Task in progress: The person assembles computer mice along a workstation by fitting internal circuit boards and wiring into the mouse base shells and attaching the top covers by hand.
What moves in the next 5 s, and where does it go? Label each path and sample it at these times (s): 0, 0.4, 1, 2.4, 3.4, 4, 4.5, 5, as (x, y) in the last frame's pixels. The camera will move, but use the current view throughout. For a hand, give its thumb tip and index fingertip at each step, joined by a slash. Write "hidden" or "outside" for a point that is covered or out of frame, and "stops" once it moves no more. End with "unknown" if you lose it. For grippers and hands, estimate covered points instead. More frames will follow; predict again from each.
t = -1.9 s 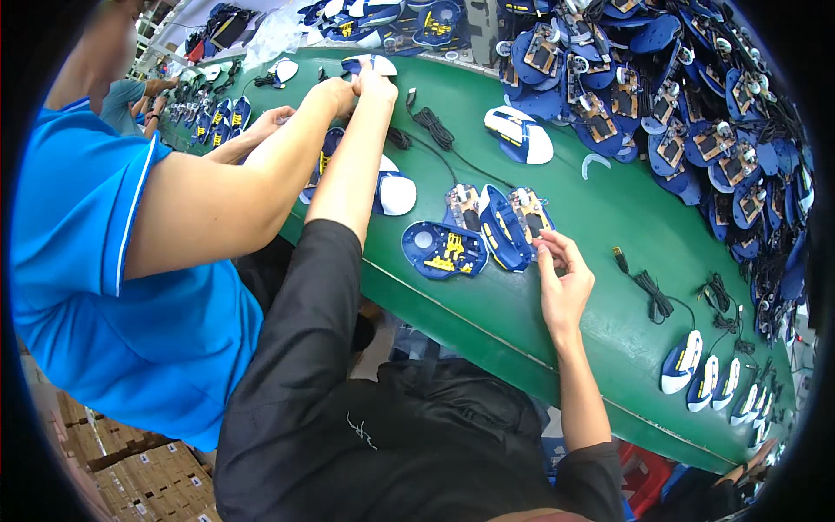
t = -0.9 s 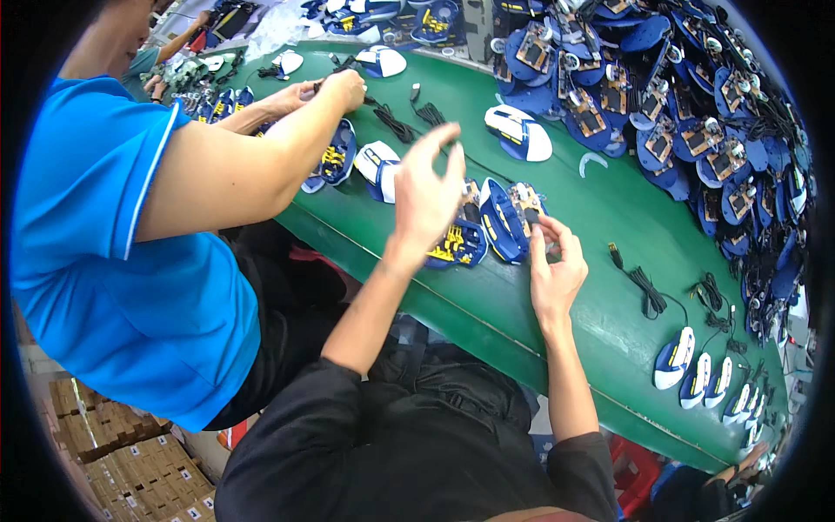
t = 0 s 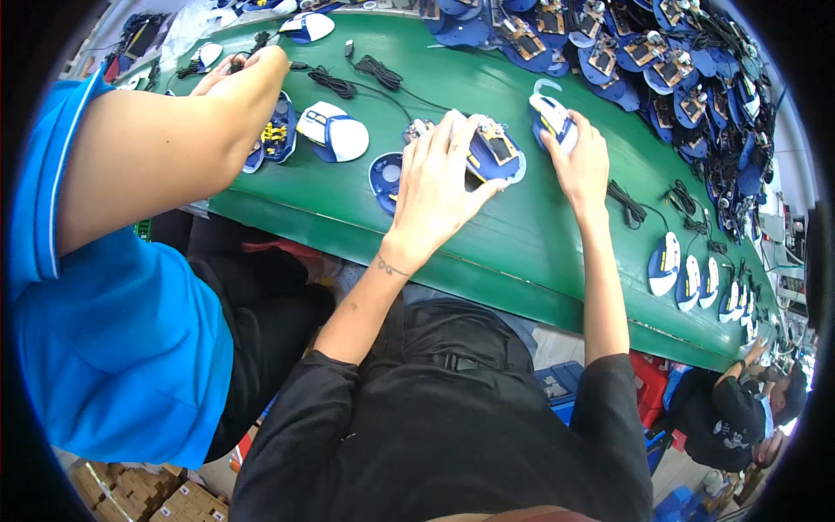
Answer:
white and blue mouse top cover: (471, 167) (498, 157) (501, 142) (501, 142) (505, 141) (533, 187) stops
blue mouse base with circuit board: (497, 150) hidden hidden hidden (486, 169) (455, 203) (422, 196) (394, 176)
white and blue mouse top cover: (389, 180) (429, 188) (420, 181) (413, 175) (382, 175) stops
translucent curved plastic strip: (518, 174) hidden hidden hidden hidden (452, 255) (419, 254) (401, 240)
left hand: (495, 183)/(468, 116) (468, 220)/(444, 144) (440, 196)/(420, 157) (456, 209)/(435, 166) (462, 121)/(505, 124) (435, 138)/(500, 160) (394, 142)/(445, 148) (419, 176)/(410, 143)
right hand: (543, 132)/(574, 114) (509, 159)/(512, 133) (560, 137)/(589, 109) outside (487, 155)/(513, 121) (493, 121)/(487, 108) (463, 190)/(463, 170) (439, 202)/(439, 186)

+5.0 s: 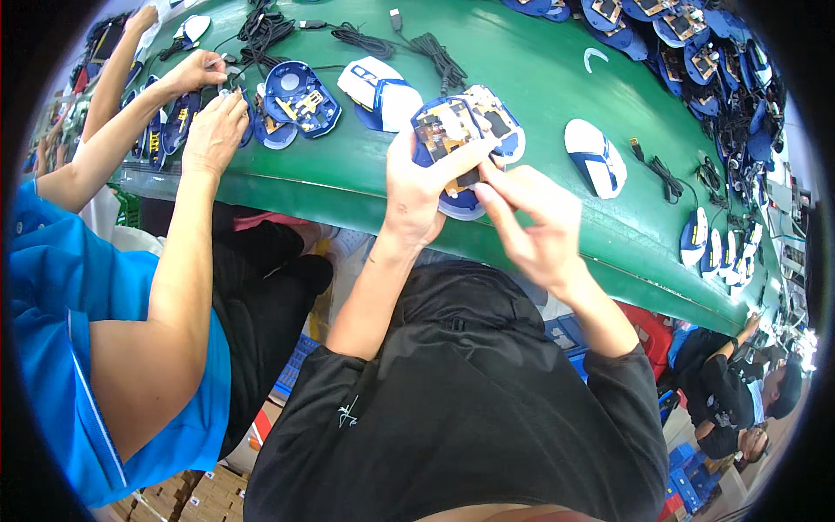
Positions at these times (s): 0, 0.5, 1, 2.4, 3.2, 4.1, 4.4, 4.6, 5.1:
white and blue mouse top cover: (595, 158) (595, 158) (595, 158) (595, 158) (574, 152) (562, 148) stops
blue mouse base with circuit board: (451, 146) (471, 180) (472, 190) (406, 123) (422, 126) (405, 126) (427, 123) (424, 120) (416, 117)
translucent curved plastic strip: (462, 215) (469, 237) (470, 244) hidden (454, 212) (451, 210) (449, 173) (465, 158) (463, 162)
left hand: (481, 148)/(465, 110) (503, 181)/(491, 144) (451, 136)/(488, 149) (447, 128)/(420, 99) (439, 118)/(440, 85) (377, 124)/(410, 76) (416, 131)/(404, 81) (447, 165)/(388, 71) (448, 172)/(370, 69)
right hand: (500, 175)/(500, 158) (481, 114)/(466, 105) (475, 142)/(446, 112) (439, 157)/(445, 147) (563, 151)/(584, 133) (462, 231)/(451, 213) (461, 195)/(459, 180) (466, 192)/(462, 176) (476, 157)/(484, 138)

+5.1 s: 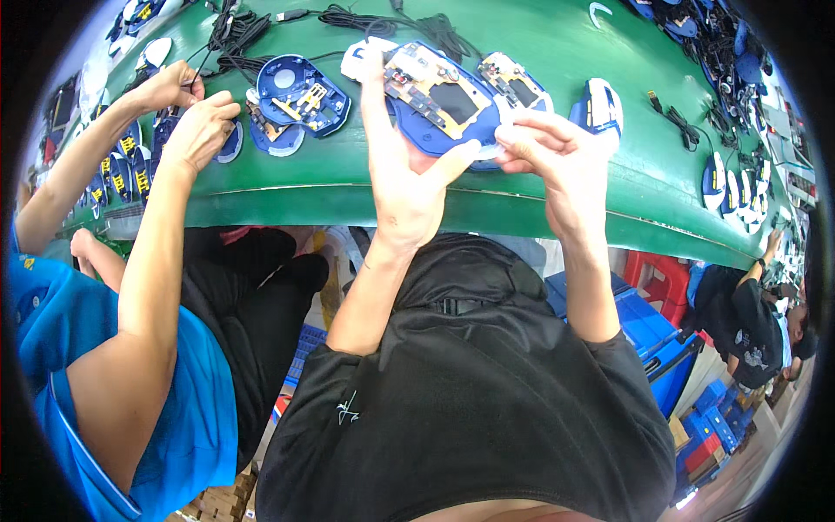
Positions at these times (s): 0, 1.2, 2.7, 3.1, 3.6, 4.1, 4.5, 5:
white and blue mouse top cover: (598, 111) (598, 111) (598, 111) (598, 114) (424, 76) (427, 74) (453, 78) (619, 27)
blue mouse base with circuit board: (441, 100) (426, 88) (420, 104) (431, 96) (409, 92) (416, 98) (439, 99) (607, 35)
translucent curved plastic strip: (497, 141) (472, 138) (425, 168) (445, 158) hidden hidden hidden hidden
left hand: (486, 156)/(375, 55) (476, 148)/(410, 60) (364, 70)/(424, 53) (379, 48)/(441, 27) (397, 56)/(432, 26) (406, 54)/(445, 23) (434, 62)/(442, 33) outside
right hand: (508, 133)/(509, 111) (483, 121)/(478, 112) (459, 142)/(461, 144) (588, 102)/(616, 89) (421, 112)/(439, 41) (431, 150)/(471, 83) (447, 130)/(487, 79) (645, 19)/(629, 4)

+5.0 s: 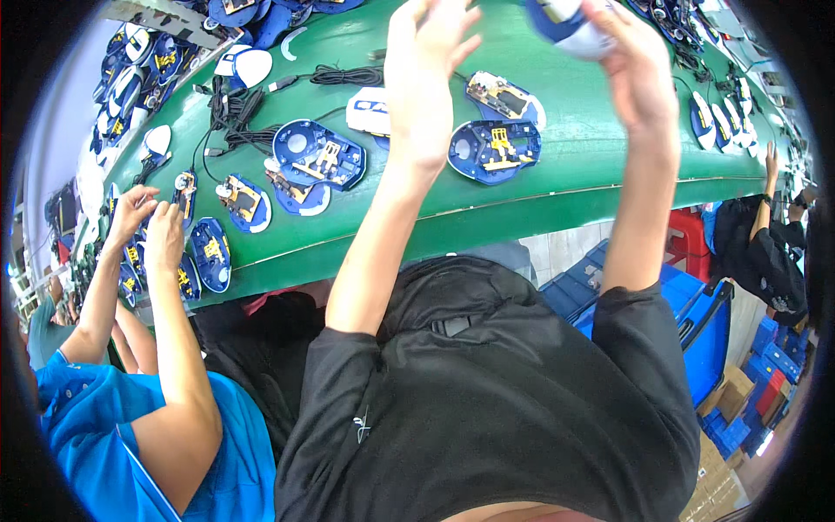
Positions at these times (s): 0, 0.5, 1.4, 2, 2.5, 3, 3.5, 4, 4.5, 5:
white and blue mouse top cover: (571, 22) (639, 76) stops
blue mouse base with circuit board: (564, 33) (635, 84) stops
white and blue mouse top cover: (493, 147) (493, 147) (587, 104) (562, 130) (532, 130) (418, 131) (393, 119) (384, 139) (404, 138) (543, 57)
blue mouse base with circuit board: (505, 99) (505, 99) (487, 115) (442, 143) (427, 135) (401, 139) (378, 145) (375, 157) (393, 158) (532, 71)
left hand: (461, 25)/outside (458, 105)/(462, 90) (523, 115)/(501, 72) (469, 127)/(460, 85) (453, 124)/(446, 87) (396, 116)/(405, 90) (351, 94)/(393, 61) (369, 114)/(387, 86) (395, 116)/(409, 96) (419, 145)/(393, 98)
right hand: (589, 2)/outside (514, 156)/(524, 89) (596, 107)/(605, 99) (579, 121)/(587, 96) (535, 122)/(559, 84) (435, 141)/(437, 94) (409, 166)/(441, 93) (427, 178)/(438, 129) (424, 173)/(443, 116) (563, 60)/(562, 55)

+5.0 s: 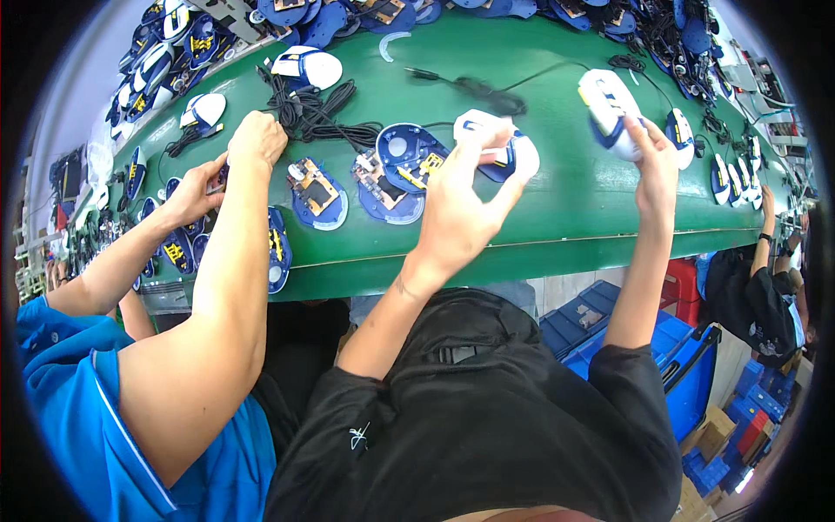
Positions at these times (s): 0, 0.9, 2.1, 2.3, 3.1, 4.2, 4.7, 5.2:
white and blue wired mouse: (497, 145) (510, 138) (534, 114) stops
white and blue mouse top cover: (411, 157) (411, 157) (460, 137) (432, 131) stops
blue mouse base with circuit board: (386, 191) (386, 191) (411, 180) (420, 184) (373, 224) (375, 229) (379, 213) (378, 218)
left hand: (524, 174)/(507, 127) (470, 186)/(451, 158) (398, 156)/(370, 149) (408, 152)/(378, 144) (349, 196)/(367, 174) (356, 199)/(365, 202) (390, 203)/(362, 198) (385, 209)/(363, 202)
right hand: (627, 119)/(622, 112) (516, 131)/(506, 124) (475, 152)/(485, 104) (408, 147)/(413, 105) (365, 162)/(361, 152) (374, 183)/(366, 155) (361, 185)/(353, 156) (316, 94)/(300, 57)

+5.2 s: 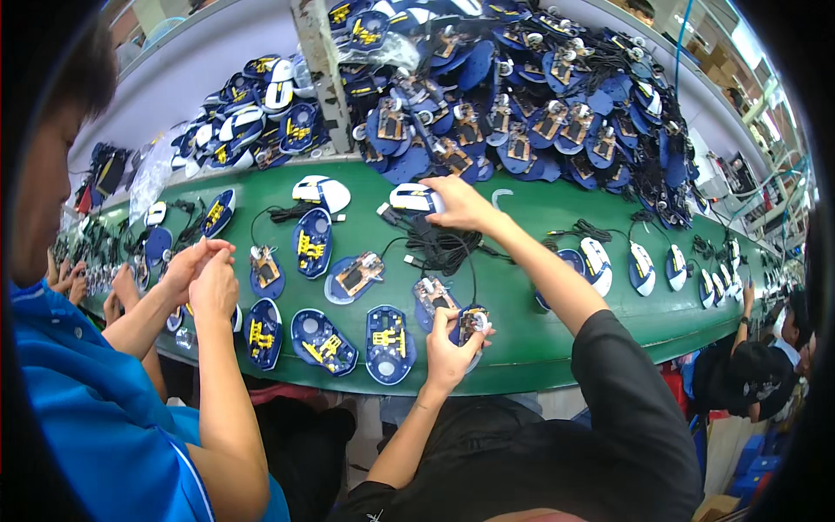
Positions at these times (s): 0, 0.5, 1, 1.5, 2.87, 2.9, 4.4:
white and blue mouse top cover: (416, 200) (591, 40) hidden hidden hidden hidden hidden
white and blue mouse top cover: (565, 270) (565, 270) (565, 270) (565, 270) (536, 307) (540, 309) (555, 272)
blue mouse base with circuit board: (471, 333) (465, 342) (462, 340) (467, 334) (468, 330) (470, 330) (556, 282)
left hand: (485, 326)/(467, 318) (477, 338)/(461, 326) (479, 333)/(461, 301) (477, 319)/(466, 300) (492, 329)/(476, 291) (492, 330)/(476, 292) (413, 357)/(395, 311)
right hand: (430, 219)/(422, 182) (583, 49)/(606, 42) (514, 255)/(514, 243) (488, 331)/(493, 317) (548, 292)/(554, 276) (551, 288)/(560, 270) (571, 280)/(579, 270)

